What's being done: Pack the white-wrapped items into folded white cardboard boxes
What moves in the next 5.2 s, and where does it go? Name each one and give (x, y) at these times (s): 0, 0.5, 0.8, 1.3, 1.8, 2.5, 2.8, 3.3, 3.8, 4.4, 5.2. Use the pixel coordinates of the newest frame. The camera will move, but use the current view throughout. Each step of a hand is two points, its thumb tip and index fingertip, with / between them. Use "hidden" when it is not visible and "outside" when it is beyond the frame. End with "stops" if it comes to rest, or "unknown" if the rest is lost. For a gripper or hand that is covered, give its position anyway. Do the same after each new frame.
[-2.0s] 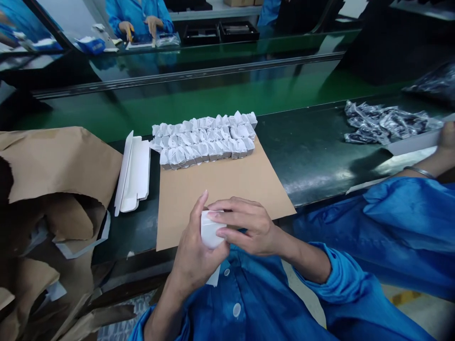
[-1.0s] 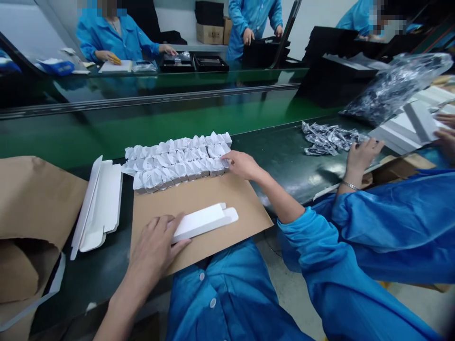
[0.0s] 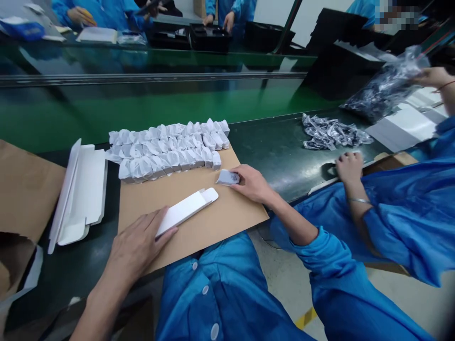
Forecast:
white cardboard box: (183, 211) (178, 230) (178, 228) (241, 184) (258, 172) (258, 172) (258, 172) (258, 172) hidden hidden hidden
white cardboard box: hidden hidden (51, 191) (51, 191) (76, 182) (162, 240) (152, 220) (167, 238) (176, 242) (195, 236) (133, 238)
white-wrapped item: (228, 177) (206, 210) (204, 209) hidden hidden hidden hidden hidden hidden hidden hidden
left hand: (172, 226)/(167, 208) (166, 243)/(165, 222) (167, 242)/(163, 224) (116, 200)/(78, 183) (79, 197)/(78, 202) (117, 244)/(107, 216) (125, 219)/(133, 212) (132, 228)/(136, 225) (154, 255)/(168, 233) (164, 240)/(170, 235) (174, 221)/(104, 198)
right hand: (231, 184)/(227, 173) (220, 211)/(204, 204) (216, 209)/(200, 198) (253, 159)/(246, 149) (204, 188)/(196, 182) (183, 238)/(180, 229) (181, 234)/(163, 212) (175, 241)/(158, 206) (188, 255)/(168, 223) (198, 238)/(183, 226) (174, 271)/(173, 210)

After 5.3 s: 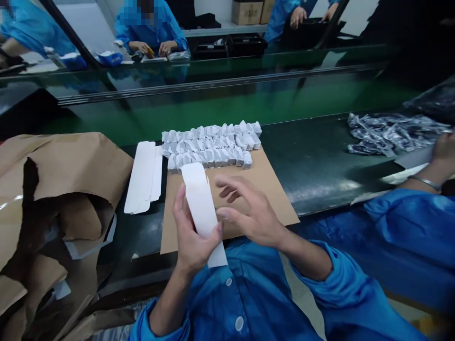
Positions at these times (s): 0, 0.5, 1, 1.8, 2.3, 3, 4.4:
white cardboard box: (203, 213) (202, 225) (210, 227) (207, 231) (207, 230) (197, 214) (217, 206)
white-wrapped item: (247, 159) (247, 159) (247, 159) (247, 159) (247, 159) (247, 159) (262, 171)
left hand: (221, 217)/(179, 184) (218, 227)/(198, 207) (221, 228)/(207, 204) (221, 228)/(192, 199) (221, 231)/(192, 199) unknown
right hand: (219, 218)/(217, 185) (225, 193)/(216, 192) (214, 211)/(215, 198) (208, 221)/(208, 216) (210, 223)/(205, 220) (210, 229)/(212, 193) (257, 179)/(256, 168)

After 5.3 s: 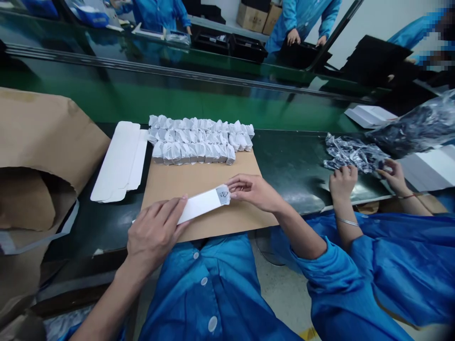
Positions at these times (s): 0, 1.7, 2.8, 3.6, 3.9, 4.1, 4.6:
white cardboard box: (191, 207) (280, 173) stops
white cardboard box: (117, 161) (119, 157) (221, 214) (186, 204) (193, 223) (196, 224) (196, 227)
left hand: (188, 218)/(191, 197) (111, 161)/(102, 160) (186, 219)/(193, 210) (208, 194)/(169, 167) (208, 212)/(194, 189) (206, 219)/(198, 201) (210, 217)/(177, 179)

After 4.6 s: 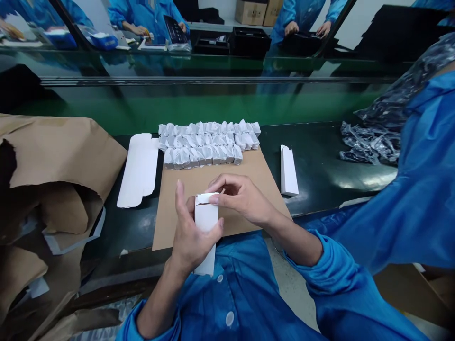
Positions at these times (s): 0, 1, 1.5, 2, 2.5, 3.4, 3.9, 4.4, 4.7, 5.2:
white cardboard box: (206, 227) (206, 202) (210, 203) (193, 202) (189, 205) (191, 210) (191, 211) (186, 202) (189, 202) (190, 202)
white-wrapped item: (238, 154) (238, 154) (244, 154) (239, 174) (242, 165) (221, 199) (219, 199) (223, 195) stops
left hand: (220, 217)/(187, 182) (194, 198)/(163, 173) (204, 214)/(202, 196) (183, 215)/(178, 196) (186, 217)/(179, 199) (182, 225)/(183, 200) (186, 227)/(185, 202) (202, 212)/(208, 195) (207, 207)/(217, 204) (206, 207)/(218, 205)
right hand: (208, 201)/(207, 195) (216, 216)/(208, 200) (247, 164)/(246, 160) (246, 175)/(234, 175) (240, 172)/(234, 162) (229, 203)/(223, 195) (227, 203)/(223, 198) (231, 199)/(225, 190) (228, 197)/(223, 190) (226, 197)/(222, 193)

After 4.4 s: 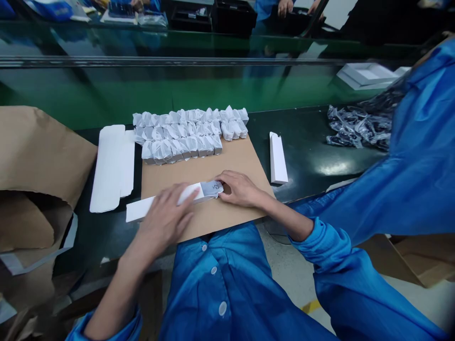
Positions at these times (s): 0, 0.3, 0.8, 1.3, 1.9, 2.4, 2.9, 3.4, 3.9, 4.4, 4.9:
white cardboard box: (169, 202) (175, 200) (177, 201) (180, 202) (261, 154) (306, 153) stops
white cardboard box: (112, 168) (112, 168) (112, 168) (112, 168) (115, 165) (116, 166) (95, 151) (187, 204) (211, 227) (215, 176) (190, 218)
left hand: (191, 209)/(196, 190) (195, 204)/(206, 199) (194, 203)/(207, 200) (203, 201)/(208, 183) (113, 182)/(101, 180) (103, 179)/(97, 178) (64, 183)/(62, 186) (157, 236)/(159, 205) (182, 234)/(186, 221) (161, 227)/(125, 187) (207, 206)/(192, 185)
right hand: (221, 193)/(214, 184) (217, 191)/(212, 184) (215, 191)/(211, 187) (211, 190)/(210, 185) (255, 161)/(254, 149) (258, 162)/(254, 152) (152, 180)/(159, 154) (202, 208)/(184, 174) (208, 242)/(199, 207) (222, 191)/(213, 174) (203, 209)/(194, 194)

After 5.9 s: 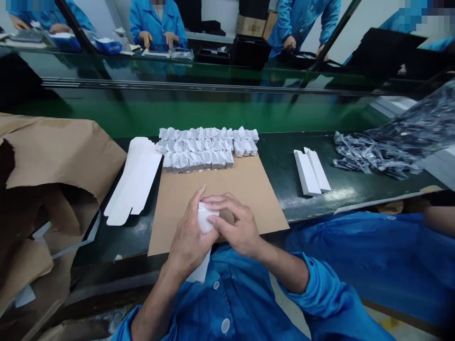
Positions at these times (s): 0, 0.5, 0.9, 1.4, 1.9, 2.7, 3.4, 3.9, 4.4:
white cardboard box: (205, 232) (209, 207) (217, 209) (213, 207) (213, 203) (203, 211) (211, 208) (274, 170) (274, 170)
flat white box blank: (133, 180) (133, 180) (133, 180) (133, 180) (133, 180) (133, 180) (133, 180) (137, 171) (189, 196)
white-wrapped item: (253, 149) (253, 149) (253, 148) (250, 166) (258, 173) (244, 197) hidden hidden hidden
left hand: (215, 220)/(201, 188) (205, 202)/(184, 174) (203, 214)/(203, 196) (201, 215)/(199, 194) (217, 211)/(217, 194) (204, 217)/(205, 196) (223, 213)/(215, 195) (132, 176)/(123, 173) (189, 211)/(185, 202)
right hand: (209, 218)/(204, 209) (219, 204)/(212, 193) (251, 158)/(251, 152) (251, 167)/(250, 158) (257, 183)/(255, 168) (251, 209)/(246, 204) (235, 202)/(232, 190) (283, 142)/(282, 144) (198, 194)/(198, 171)

